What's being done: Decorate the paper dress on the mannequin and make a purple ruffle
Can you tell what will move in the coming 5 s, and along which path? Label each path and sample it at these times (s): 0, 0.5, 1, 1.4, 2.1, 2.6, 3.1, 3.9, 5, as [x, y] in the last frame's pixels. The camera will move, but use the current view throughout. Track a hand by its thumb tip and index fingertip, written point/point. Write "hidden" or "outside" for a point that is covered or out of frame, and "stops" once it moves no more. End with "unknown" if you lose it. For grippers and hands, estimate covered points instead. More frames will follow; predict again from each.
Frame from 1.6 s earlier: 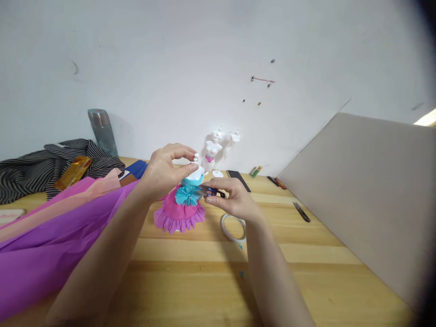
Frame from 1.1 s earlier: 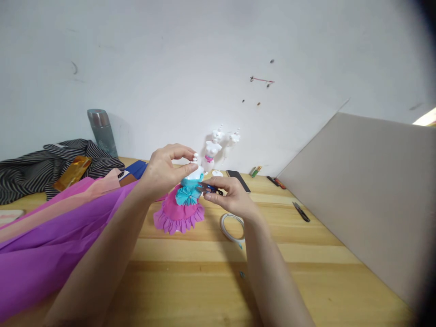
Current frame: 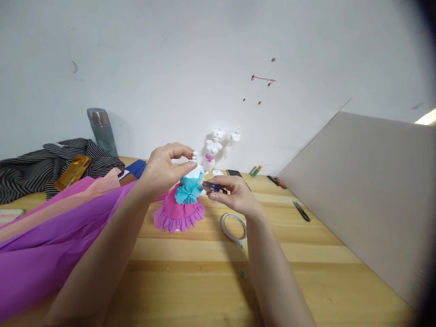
small mannequin in pink and teal paper dress: [185, 196] [185, 198] [186, 198] [183, 201] [176, 206] [175, 206] [178, 206] [175, 206] [172, 206]
dark blue thread snips: [215, 188] [220, 188] [220, 189] [218, 195] [204, 200] [196, 200] [207, 206] [211, 195] [204, 199]
left hand: [195, 164]/[194, 161] [197, 166]/[196, 165] [198, 166]/[196, 165] [196, 167]/[192, 166] [197, 170]/[187, 169] [197, 170]/[186, 168] [190, 171]/[182, 170] [190, 169]/[192, 166] [185, 168]/[189, 160]
right hand: [208, 195]/[202, 188] [211, 191]/[204, 179] [211, 194]/[203, 182] [208, 198]/[200, 186] [199, 204]/[194, 192] [196, 205]/[191, 194] [204, 210]/[195, 202] [205, 201]/[197, 197] [196, 205]/[190, 200]

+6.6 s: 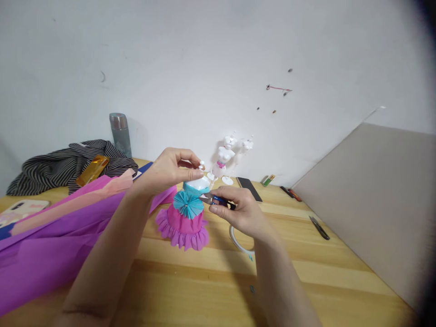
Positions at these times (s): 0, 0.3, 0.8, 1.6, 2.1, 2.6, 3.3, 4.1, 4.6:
dark blue thread snips: [217, 200] [217, 200] [217, 200] [221, 201] [220, 200] [218, 200] [222, 202] [234, 184] [233, 185]
left hand: [205, 176]/[200, 171] [206, 177]/[201, 172] [206, 176]/[200, 172] [207, 176]/[198, 172] [208, 177]/[199, 172] [208, 177]/[199, 172] [207, 176]/[198, 170] [207, 173]/[205, 166] [203, 163]/[203, 151]
right hand: [208, 205]/[203, 201] [208, 205]/[206, 204] [209, 205]/[206, 202] [213, 207]/[207, 203] [212, 205]/[207, 199] [208, 205]/[203, 198] [215, 208]/[209, 202] [225, 189]/[222, 177] [225, 192]/[220, 180]

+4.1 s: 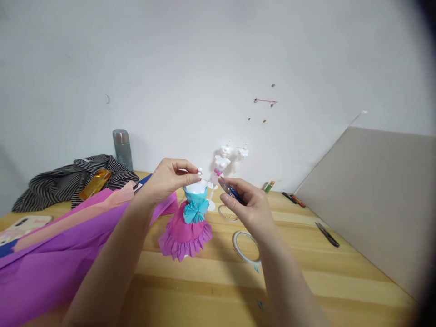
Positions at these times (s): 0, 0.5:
left hand: [203, 180]/[201, 174] [198, 170]/[198, 160]

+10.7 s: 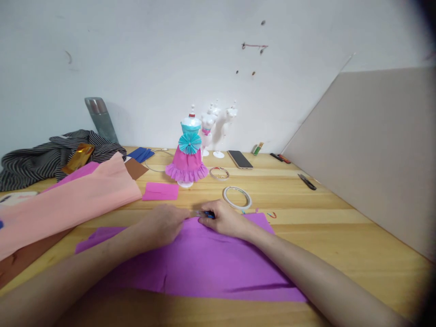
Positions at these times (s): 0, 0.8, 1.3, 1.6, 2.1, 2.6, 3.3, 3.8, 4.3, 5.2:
dark blue thread snips: [205, 214] [224, 208] [226, 211] [223, 214] [224, 213] [223, 220] [221, 213] [224, 210] [217, 215] [211, 213]
large purple crepe paper sheet: [194, 257] [194, 253] [194, 253] [193, 254] [192, 247] [195, 255] [193, 250] [192, 248] [192, 246] [190, 254]
left hand: [180, 220]/[185, 226] [177, 214]/[169, 216] [174, 213]/[168, 215] [175, 212]/[170, 216] [173, 209]/[169, 215] [184, 219]/[180, 223] [180, 208]/[172, 215] [180, 207]/[173, 214] [180, 206]/[174, 213] [170, 211]/[170, 223]
right hand: [202, 220]/[208, 223] [224, 217]/[231, 220] [227, 220]/[216, 219] [223, 221]/[215, 221] [225, 222]/[229, 225] [229, 228]/[220, 232] [225, 219]/[234, 222] [226, 217]/[234, 220] [218, 222]/[226, 226] [202, 206]/[205, 217]

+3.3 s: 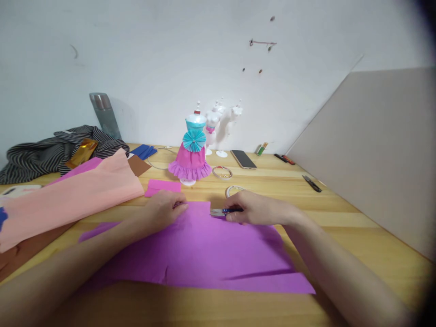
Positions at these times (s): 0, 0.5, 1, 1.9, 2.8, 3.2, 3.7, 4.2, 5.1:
dark blue thread snips: [225, 212] [228, 208] [220, 213] [214, 211] [216, 212] [221, 212] [223, 211] [217, 210] [218, 209]
large purple crepe paper sheet: [196, 248] [195, 246] [194, 244] [192, 252] [192, 254] [193, 250] [188, 245] stops
left hand: [183, 206]/[175, 212] [183, 204]/[176, 211] [183, 203]/[177, 211] [172, 208]/[172, 220] [168, 213]/[160, 222] [143, 231]/[152, 227] [127, 213]/[132, 219] [136, 207]/[128, 207] [143, 207]/[135, 211]
right hand: [229, 218]/[238, 221] [230, 216]/[238, 219] [222, 220]/[229, 225] [206, 203]/[208, 215] [209, 220]/[217, 223] [214, 217]/[220, 221] [215, 215]/[225, 219] [214, 213]/[220, 218] [214, 213]/[222, 217]

